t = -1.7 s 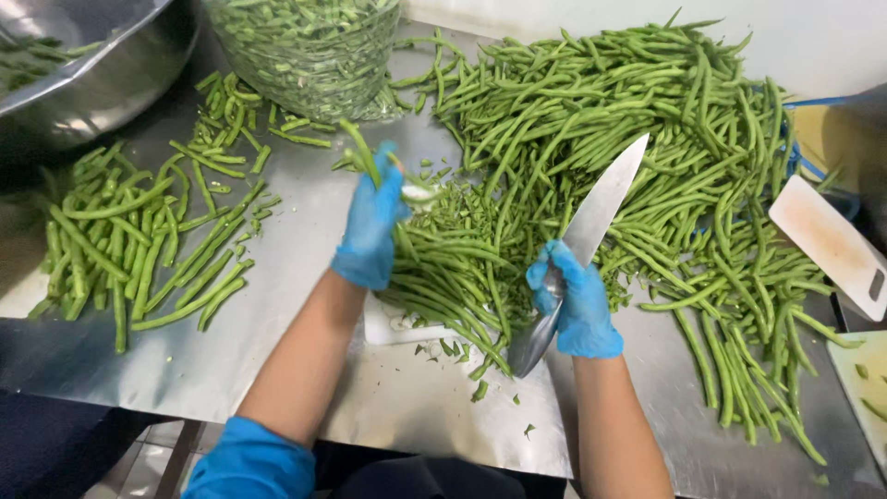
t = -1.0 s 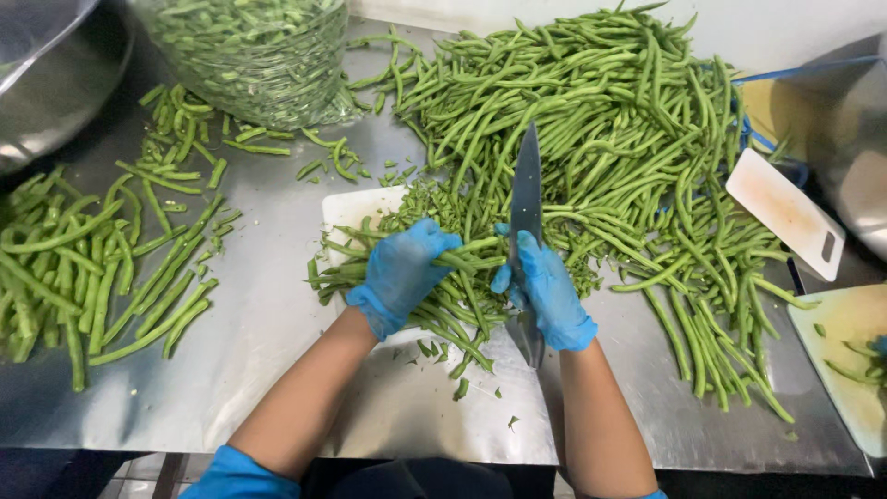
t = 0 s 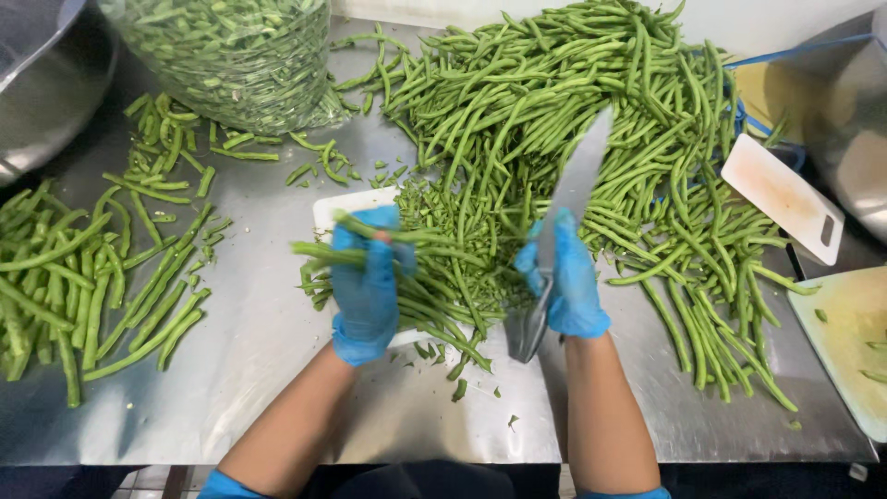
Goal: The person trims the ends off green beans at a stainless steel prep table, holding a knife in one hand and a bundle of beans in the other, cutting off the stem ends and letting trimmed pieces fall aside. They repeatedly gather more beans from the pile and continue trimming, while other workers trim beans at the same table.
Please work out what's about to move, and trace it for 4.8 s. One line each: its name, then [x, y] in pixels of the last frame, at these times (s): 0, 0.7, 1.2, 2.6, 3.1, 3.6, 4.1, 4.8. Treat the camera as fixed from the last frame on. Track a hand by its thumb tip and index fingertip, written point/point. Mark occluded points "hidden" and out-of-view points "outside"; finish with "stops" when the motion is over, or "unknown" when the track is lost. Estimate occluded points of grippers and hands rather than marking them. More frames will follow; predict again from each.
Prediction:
large steel chef's knife: [563, 231] [497, 249] [545, 228] [547, 228] [507, 244] [534, 232] [511, 246] [543, 238]
handful of green beans: [369, 251] [401, 259] [400, 258] [378, 246] [398, 252] [383, 243] [405, 251] [477, 252]
left hand: [383, 230]/[387, 223] [417, 246]/[434, 243] [409, 258]/[429, 229] [384, 235]/[393, 231] [413, 240]/[423, 235] [394, 247]/[401, 230] [434, 256]/[417, 246] [500, 261]/[489, 242]
right hand: [566, 217]/[533, 234] [492, 258]/[471, 279] [532, 231]/[518, 231] [540, 227]/[514, 227] [499, 250]/[471, 271] [518, 236]/[520, 216] [510, 253]/[483, 256] [546, 238]/[501, 243]

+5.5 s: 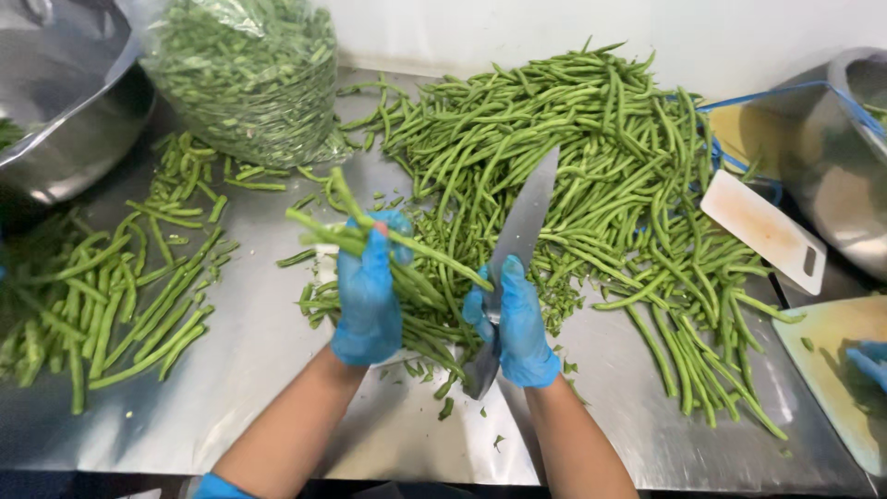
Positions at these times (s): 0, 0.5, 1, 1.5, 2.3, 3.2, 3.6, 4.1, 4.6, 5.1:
large steel chef's knife: [511, 266] [480, 276] [556, 245] [492, 264] [523, 254] [538, 251] [563, 248] [496, 273] [515, 260] [500, 269]
handful of green beans: [376, 252] [430, 277] [381, 251] [410, 275] [359, 272] [433, 305] [430, 267] [429, 282] [408, 266] [400, 269]
left hand: [378, 229]/[390, 226] [454, 259]/[466, 245] [393, 268]/[393, 245] [433, 280]/[429, 271] [390, 259]/[387, 252] [443, 308]/[449, 307] [459, 281]/[445, 265] [451, 302]/[440, 282] [435, 260]/[434, 247] [422, 253]/[427, 244]
right hand: [510, 263]/[475, 291] [483, 281]/[458, 299] [548, 243]/[519, 242] [493, 264]/[474, 253] [512, 256]/[489, 272] [534, 242]/[515, 244] [554, 251]/[544, 227] [487, 274]/[489, 253] [510, 256]/[489, 247] [498, 255]/[473, 298]

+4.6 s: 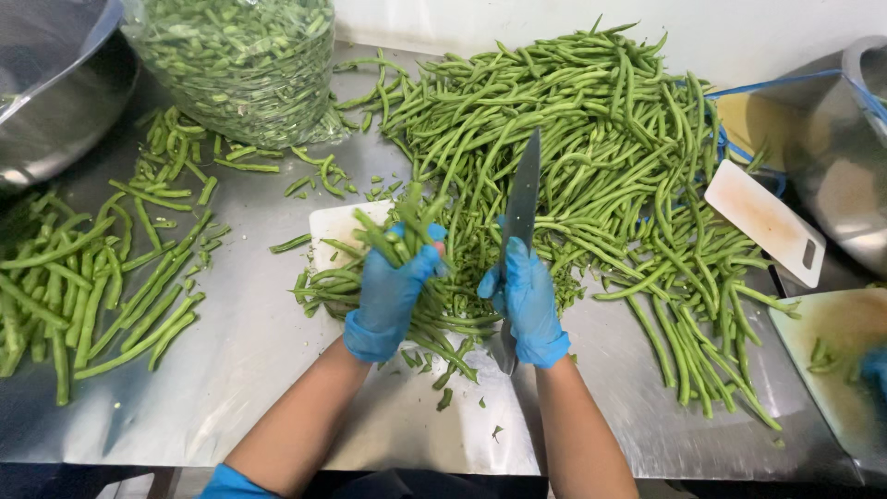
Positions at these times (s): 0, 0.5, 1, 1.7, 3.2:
large steel chef's knife: [517, 249] [502, 259] [540, 241] [473, 263] [527, 245]
handful of green beans: [407, 254] [400, 256] [423, 272] [418, 270] [378, 255]
left hand: [436, 248]/[434, 235] [422, 241]/[427, 231] [435, 287]/[427, 275] [440, 262]/[449, 242] [405, 270]/[404, 255]
right hand: [513, 245]/[491, 235] [501, 244]/[473, 287] [538, 233]/[511, 252] [442, 296]/[447, 283] [530, 250]/[501, 247]

